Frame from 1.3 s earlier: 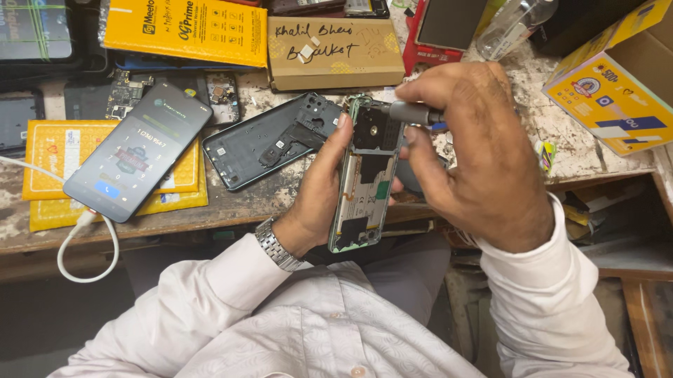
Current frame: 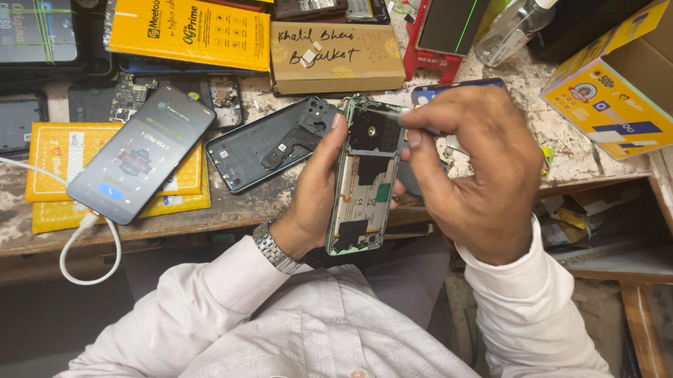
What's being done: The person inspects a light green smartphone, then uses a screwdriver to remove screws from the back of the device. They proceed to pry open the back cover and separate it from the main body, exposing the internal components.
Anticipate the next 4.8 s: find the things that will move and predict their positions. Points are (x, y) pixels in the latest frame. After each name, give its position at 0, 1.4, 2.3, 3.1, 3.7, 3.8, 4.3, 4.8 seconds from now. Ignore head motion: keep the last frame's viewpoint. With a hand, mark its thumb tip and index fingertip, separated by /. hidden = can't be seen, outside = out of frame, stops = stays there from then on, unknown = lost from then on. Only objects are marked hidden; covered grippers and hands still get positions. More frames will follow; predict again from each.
silver precision screwdriver: (421, 122) (472, 139) (459, 137) (454, 137) (456, 139) (453, 137) (447, 134) (459, 131)
right hand: (420, 133)/(419, 119) (473, 142)/(483, 134) (450, 142)/(461, 125) (448, 142)/(450, 125) (459, 149)/(461, 137) (454, 146)/(458, 134) (452, 142)/(454, 131) (434, 128)/(459, 101)

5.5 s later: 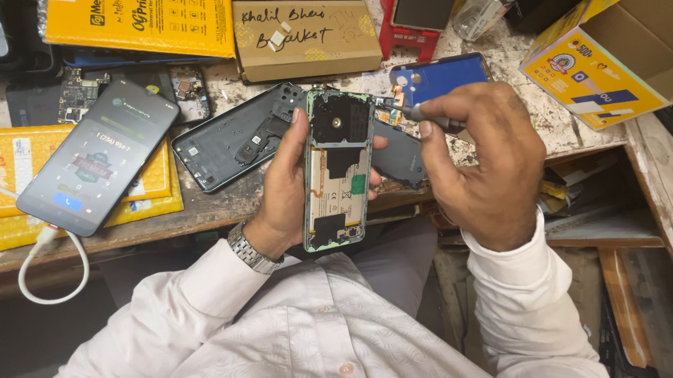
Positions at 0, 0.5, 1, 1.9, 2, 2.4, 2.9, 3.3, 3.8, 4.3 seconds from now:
light green smartphone with exposed internals: (338, 170) (335, 168) (338, 168) (336, 168) (333, 166) (332, 164) (329, 163) (333, 158) (438, 93) (398, 82)
silver precision screwdriver: (423, 116) (413, 133) (415, 130) (408, 118) (414, 116) (413, 114) (406, 109) (431, 105) (494, 80) (571, 95)
left hand: (293, 112)/(367, 122) (287, 111)/(365, 119) (291, 112)/(365, 117) (288, 112)/(361, 116) (287, 111)/(360, 116) (280, 110)/(356, 116) (275, 108)/(352, 111) (283, 94)/(362, 100) (433, 14)/(478, 66) outside/(428, 38)
right hand: (432, 125)/(434, 113) (414, 137)/(422, 129) (414, 130)/(422, 122) (406, 116)/(419, 81) (405, 121)/(419, 89) (402, 115)/(410, 101) (404, 115)/(406, 107) (435, 110)/(440, 103) (485, 85)/(493, 74) (572, 76)/(586, 82)

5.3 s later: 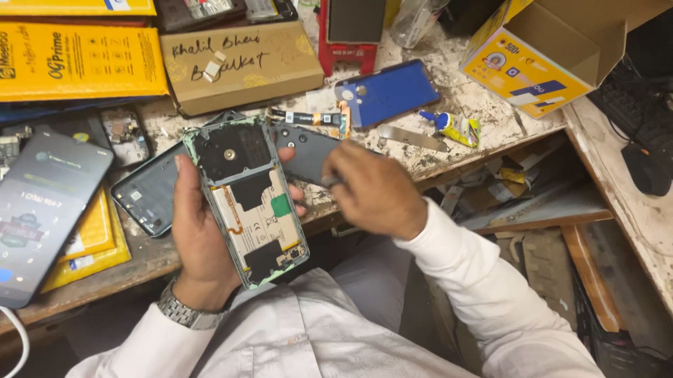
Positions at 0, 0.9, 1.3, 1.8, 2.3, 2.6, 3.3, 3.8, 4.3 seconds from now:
light green smartphone with exposed internals: (248, 202) (191, 181) (169, 167) (173, 175) (175, 174) (173, 175) (173, 177) stops
silver precision screwdriver: (330, 181) (387, 120) (324, 197) (303, 205) (304, 198) (301, 198) (283, 201) (293, 198) (297, 197)
left hand: (173, 158)/(263, 138) (109, 178)/(220, 145) (83, 171)/(194, 131) (81, 172)/(197, 141) (78, 177)/(199, 144) stops
right hand: (343, 178)/(338, 167) (407, 107)/(398, 101) (318, 199)/(332, 190) (299, 204)/(306, 200) (295, 195)/(309, 190) (287, 194)/(303, 189) (289, 206)/(281, 192) (295, 200)/(285, 180) (299, 197)/(282, 176)

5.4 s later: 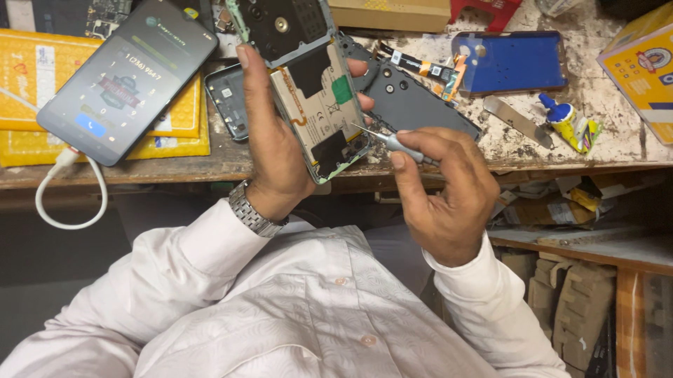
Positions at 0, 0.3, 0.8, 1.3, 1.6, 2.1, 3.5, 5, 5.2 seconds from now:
silver precision screwdriver: (406, 150) (421, 143) (419, 164) (417, 154) (412, 154) (416, 155) (408, 155) (408, 156) (408, 161)
right hand: (398, 151)/(410, 138) (416, 146)/(426, 140) (414, 164)/(422, 154) (404, 155)/(413, 130) (411, 154)/(420, 129) (412, 155)/(430, 128) (412, 165)/(413, 159) (394, 165)/(406, 133) (402, 160)/(404, 144)

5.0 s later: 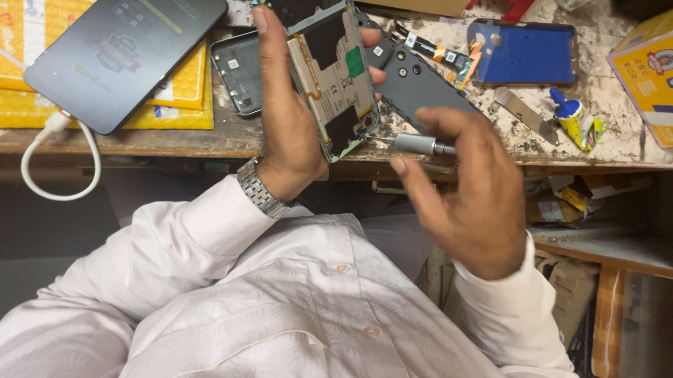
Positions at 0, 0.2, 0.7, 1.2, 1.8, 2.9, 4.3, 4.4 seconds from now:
light green smartphone with exposed internals: (323, 61) (324, 61) (322, 60) (319, 60) (319, 59) outside outside outside
silver precision screwdriver: (423, 145) (421, 151) (424, 152) (416, 151) (417, 152) outside outside outside
left hand: (242, 17)/(353, 23) (240, 20)/(351, 24) (241, 17)/(353, 21) (237, 17)/(348, 20) (236, 16)/(345, 19) outside outside outside
right hand: (407, 154)/(423, 121) (415, 150)/(418, 132) (415, 153)/(423, 124) (406, 150)/(419, 136) (408, 150)/(421, 143) outside (662, 37)/(672, 35) (655, 36)/(668, 33)

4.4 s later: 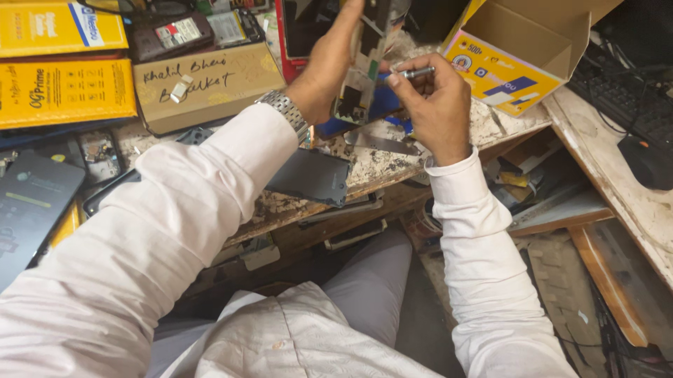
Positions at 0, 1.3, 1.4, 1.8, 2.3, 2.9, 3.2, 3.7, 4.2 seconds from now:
light green smartphone with exposed internals: (366, 50) (334, 36) (334, 36) (338, 33) (340, 37) (344, 35) (349, 34) (332, 35) (246, 109)
silver precision screwdriver: (410, 72) (356, 95) (360, 96) (382, 90) (367, 94) (357, 99) (363, 94) (373, 86) (370, 87)
left hand: outside/(376, 25) outside/(342, 18) outside/(340, 16) outside/(345, 14) outside/(346, 9) outside/(349, 5) outside/(355, 13) outside/(339, 15) (169, 72)/(269, 82)
right hand: (393, 76)/(401, 71) (354, 101)/(359, 87) (361, 99)/(366, 88) (369, 92)/(370, 82) (354, 96)/(367, 73) (354, 100)/(358, 77) (351, 97)/(362, 74) (363, 93)/(373, 76) (364, 95)/(368, 78)

